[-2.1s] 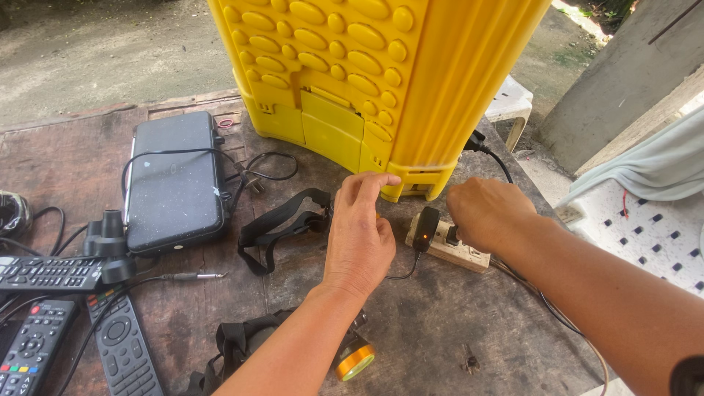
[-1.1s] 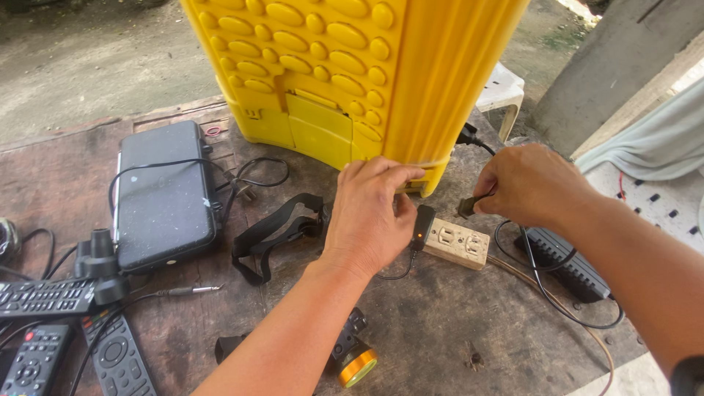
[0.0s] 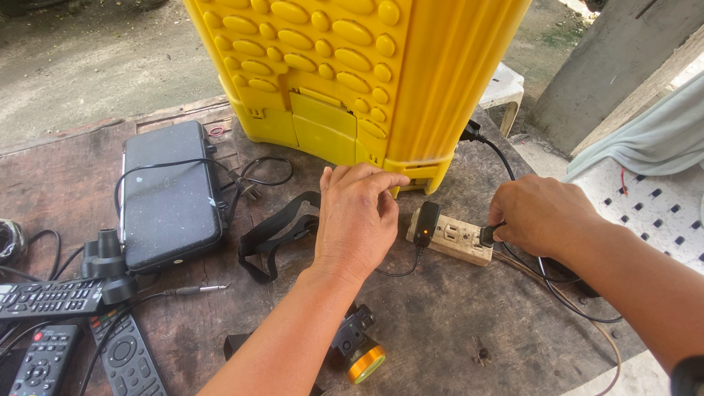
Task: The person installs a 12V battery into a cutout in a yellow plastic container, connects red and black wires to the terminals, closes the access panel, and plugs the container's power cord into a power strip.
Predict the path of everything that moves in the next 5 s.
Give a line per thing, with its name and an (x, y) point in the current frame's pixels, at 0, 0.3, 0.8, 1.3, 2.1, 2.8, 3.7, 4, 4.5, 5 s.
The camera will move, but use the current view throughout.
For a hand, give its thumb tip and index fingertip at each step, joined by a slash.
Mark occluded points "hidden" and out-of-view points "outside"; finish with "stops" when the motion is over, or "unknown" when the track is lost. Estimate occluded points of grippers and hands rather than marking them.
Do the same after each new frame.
black power plug with cord: (487, 234) (480, 217) (463, 227) (459, 229) (457, 231) (457, 231) (477, 212) (476, 215) (478, 219) (483, 220)
left hand: (387, 196)/(402, 184) (384, 201)/(401, 189) (376, 205)/(394, 192) (378, 204)/(395, 191) (383, 205)/(399, 192) (391, 201)/(408, 190) (410, 212)/(424, 204) (410, 216)/(424, 209) (425, 219)/(431, 204) (423, 218)/(432, 208)
right hand: (499, 239)/(497, 225) (495, 221)/(492, 207) (474, 232)/(472, 219) (473, 231)/(470, 223) (470, 233)/(467, 228) (468, 233)/(467, 223) (490, 216)/(489, 204) (488, 220)/(488, 209) (490, 226)/(490, 213) (497, 227)/(498, 215)

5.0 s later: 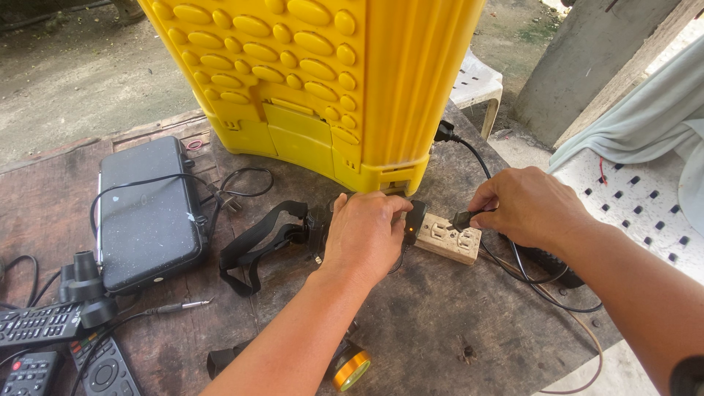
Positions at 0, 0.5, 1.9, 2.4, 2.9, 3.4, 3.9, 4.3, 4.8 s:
black power plug with cord: (461, 220) (452, 223) (459, 217) (449, 239) (449, 247) (442, 247) (439, 250) (438, 249) (444, 242)
beige power strip: (443, 238) (443, 238) (439, 245) (437, 258) stops
left hand: (400, 221)/(408, 211) (407, 221)/(411, 208) (411, 238)/(416, 209) (411, 254)/(413, 218) (409, 260)/(407, 219) (407, 259)/(406, 220) (404, 256)/(406, 226) (402, 252)/(406, 232) (395, 243)/(400, 235)
right hand: (474, 226)/(476, 213) (467, 227)/(463, 215) (474, 222)/(473, 211) (462, 243)/(460, 233) (466, 252)/(457, 241) (458, 255)/(449, 242) (456, 249)/(448, 241) (450, 252)/(445, 239) (457, 244)/(453, 228)

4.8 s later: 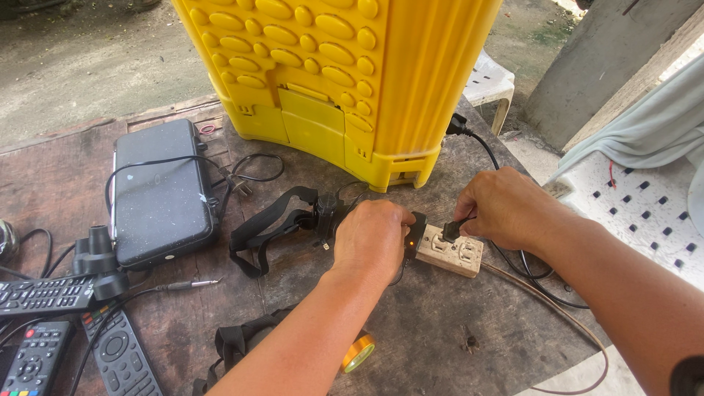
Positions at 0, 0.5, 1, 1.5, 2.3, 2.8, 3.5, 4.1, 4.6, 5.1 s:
black power plug with cord: (451, 230) (472, 204) (464, 210) (454, 230) (446, 239) (443, 239) stops
left hand: (403, 229)/(408, 222) (406, 228)/(411, 223) (408, 231)/(412, 225) (413, 239)/(413, 215) (414, 242)/(414, 218) (414, 240)/(415, 223) (398, 243)/(414, 220) (403, 243)/(411, 226) (408, 235)/(414, 224) (399, 233)/(409, 225)
right hand: (464, 233)/(461, 217) (485, 208)/(489, 199) (475, 217)/(481, 211) (469, 235)/(471, 222) (464, 237)/(455, 229) (459, 240)/(450, 231) (459, 240)/(450, 231) (452, 241)/(446, 230) (453, 242)/(449, 234) (454, 243)/(447, 235)

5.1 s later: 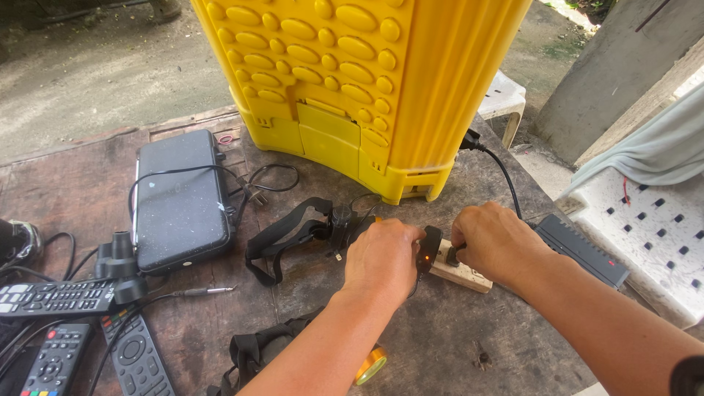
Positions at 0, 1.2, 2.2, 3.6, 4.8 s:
beige power strip: (455, 267) (442, 283) (442, 283) (442, 283) (462, 272)
left hand: (412, 245)/(422, 237) (346, 289)/(357, 278) (385, 316)/(394, 302) (409, 323)/(412, 309) (446, 259)/(412, 237)
right hand: (466, 256)/(460, 247) (491, 216)/(500, 214) (429, 299)/(430, 282) (445, 296)/(443, 281) (469, 269)/(471, 251)

